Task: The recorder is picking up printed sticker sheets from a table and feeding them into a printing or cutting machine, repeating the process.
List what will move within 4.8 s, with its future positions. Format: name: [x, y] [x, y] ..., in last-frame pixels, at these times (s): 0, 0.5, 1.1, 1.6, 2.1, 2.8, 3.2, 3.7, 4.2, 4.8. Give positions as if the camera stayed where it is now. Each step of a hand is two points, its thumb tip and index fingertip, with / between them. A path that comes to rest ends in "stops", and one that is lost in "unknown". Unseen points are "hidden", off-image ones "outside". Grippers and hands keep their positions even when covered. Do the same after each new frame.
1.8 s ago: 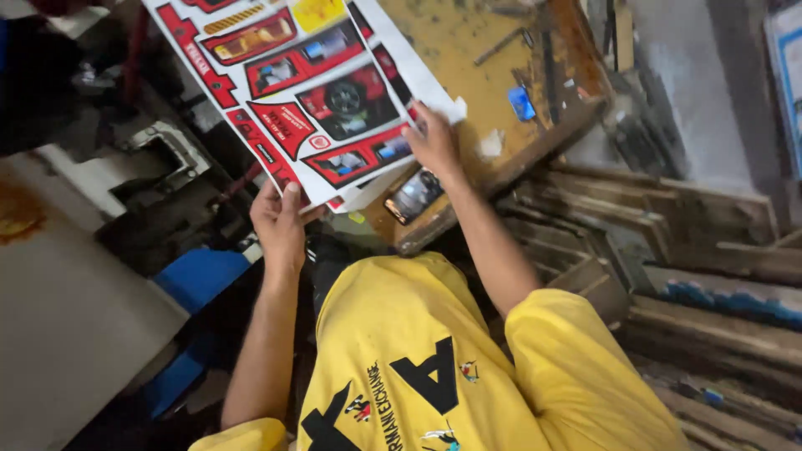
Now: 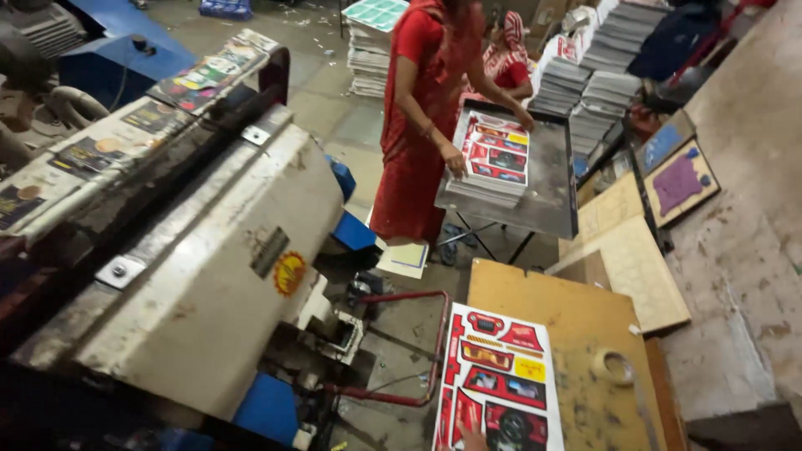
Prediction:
red car sticker sheet: [499, 386] [477, 405] [435, 318] [347, 276] hidden hidden hidden [409, 200] [409, 200] hidden
red car sticker sheet: hidden [509, 374] [509, 374] [509, 374] [509, 374] [502, 356] [483, 333] [379, 277] [317, 273] hidden
red car sticker sheet: hidden hidden hidden hidden hidden hidden [522, 378] [522, 378] [522, 378] [546, 384]
right hand: outside/[464, 425] [502, 442]/[519, 424] [475, 411]/[474, 388] [368, 337]/[372, 318] [440, 422]/[463, 400] [435, 414]/[454, 389] [496, 430]/[502, 413] [419, 356]/[418, 336] [392, 354]/[386, 335] [498, 450]/[520, 411]

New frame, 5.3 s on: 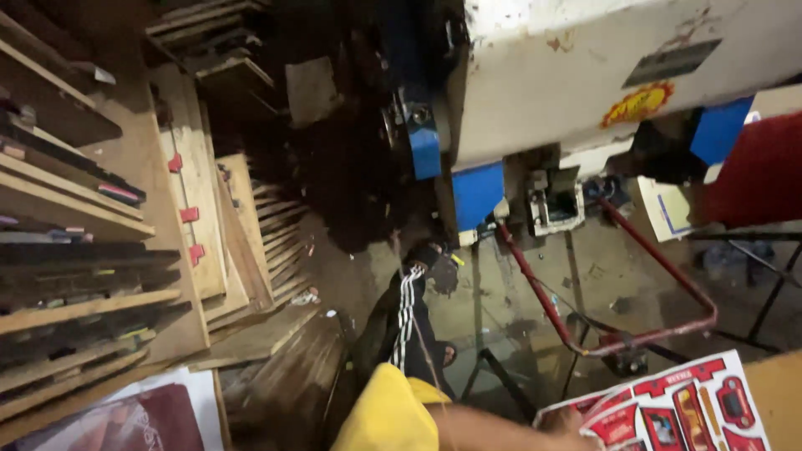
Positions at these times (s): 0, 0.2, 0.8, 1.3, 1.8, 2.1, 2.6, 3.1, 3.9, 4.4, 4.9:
red car sticker sheet: [677, 413] [670, 386] [646, 291] [622, 155] hidden hidden hidden hidden hidden hidden hidden
red car sticker sheet: hidden [661, 387] [661, 387] [661, 387] [661, 387] [661, 387] [683, 381] [713, 309] [644, 135] hidden hidden
red car sticker sheet: hidden hidden hidden hidden hidden hidden hidden [659, 394] [659, 394] [659, 394] [677, 422]

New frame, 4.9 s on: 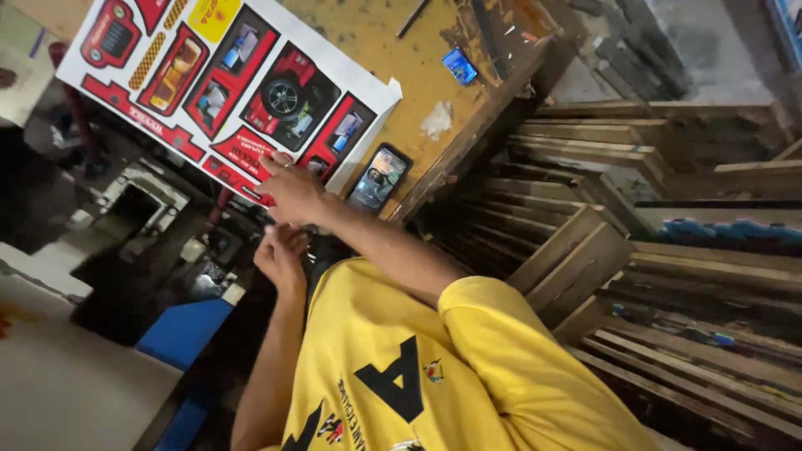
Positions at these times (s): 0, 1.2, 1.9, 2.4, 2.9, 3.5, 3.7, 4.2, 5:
red car sticker sheet: [232, 78] outside hidden hidden hidden outside outside hidden hidden
red car sticker sheet: hidden [208, 153] [208, 153] [195, 74] [113, 140] outside outside outside hidden
red car sticker sheet: hidden hidden hidden hidden [279, 86] [279, 86] [279, 86] [279, 86] [219, 75]
left hand: [270, 226]/[289, 227] [85, 331]/[113, 332] [168, 387]/[165, 375] [279, 223]/[286, 215] [191, 232]/[190, 215] [119, 318]/[136, 315] [83, 324]/[99, 323] outside [271, 207]/[290, 213]
right hand: [275, 213]/[256, 190] [141, 251]/[107, 227] [285, 204]/[268, 155] [270, 197]/[264, 154] [329, 146]/[327, 119] [162, 237]/[141, 214] [139, 241]/[106, 206] [256, 207]/[230, 172] [277, 197]/[269, 156]

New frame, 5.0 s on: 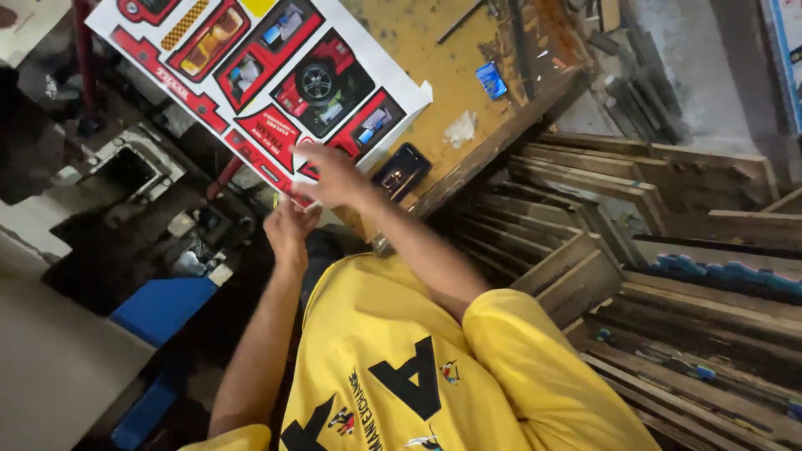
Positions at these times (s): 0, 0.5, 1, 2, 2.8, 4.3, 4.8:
red car sticker sheet: [263, 60] [160, 131] [27, 208] hidden hidden hidden hidden
red car sticker sheet: hidden [321, 95] [321, 95] [321, 95] [233, 82] hidden hidden
red car sticker sheet: hidden hidden hidden hidden hidden [263, 78] [252, 66]
left hand: [284, 196]/[302, 205] [185, 260]/[192, 247] [122, 303]/[136, 308] [268, 443]/[316, 348] [246, 189]/[269, 182] [112, 383]/[131, 371] [305, 222]/[304, 215]
right hand: [295, 187]/[292, 146] [308, 179]/[297, 162] [184, 212]/[171, 191] [277, 205]/[267, 153] [288, 153]/[285, 137] [293, 202]/[285, 153] [285, 195]/[275, 170]

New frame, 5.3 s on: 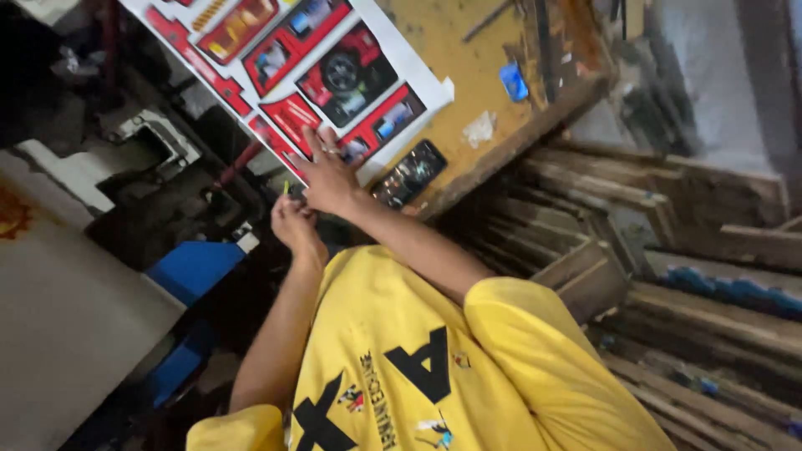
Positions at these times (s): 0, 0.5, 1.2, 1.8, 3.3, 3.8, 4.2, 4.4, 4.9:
red car sticker sheet: [294, 53] [286, 60] [294, 62] [291, 63] outside hidden hidden hidden hidden
red car sticker sheet: hidden hidden hidden hidden [314, 53] [314, 53] [314, 53] [331, 26] [265, 59]
left hand: [289, 198]/[288, 191] [316, 200]/[324, 197] [318, 221]/[321, 217] [269, 181]/[292, 179] [64, 252]/[86, 259] [88, 410]/[93, 398] [320, 239]/[319, 229] [334, 210]/[340, 214] [274, 182]/[289, 181]
right hand: [307, 195]/[291, 156] [313, 201]/[295, 151] [323, 168]/[328, 169] [309, 176]/[331, 178] [155, 191]/[128, 171] [321, 180]/[314, 135] [320, 173]/[317, 135] [324, 165]/[320, 132] [387, 128]/[395, 104]

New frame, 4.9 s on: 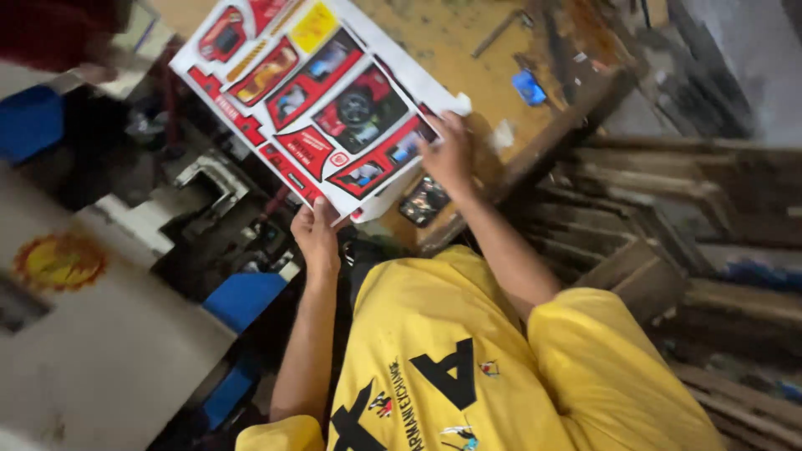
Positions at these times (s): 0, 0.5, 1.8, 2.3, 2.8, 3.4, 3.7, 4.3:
red car sticker sheet: [307, 90] [102, 170] hidden hidden [55, 252] [55, 252] [55, 252] hidden
red car sticker sheet: hidden [352, 124] [352, 124] [453, 25] [428, 83] [173, 219] [108, 256] hidden
left hand: [316, 199]/[329, 198] [178, 293]/[201, 289] [486, 144]/[479, 129] [502, 110]/[457, 126] [472, 125]/[464, 128] [209, 292]/[218, 288] [185, 321]/[194, 329] [349, 291]/[349, 282]
right hand: [417, 145]/[423, 121] [289, 164]/[273, 145] unknown

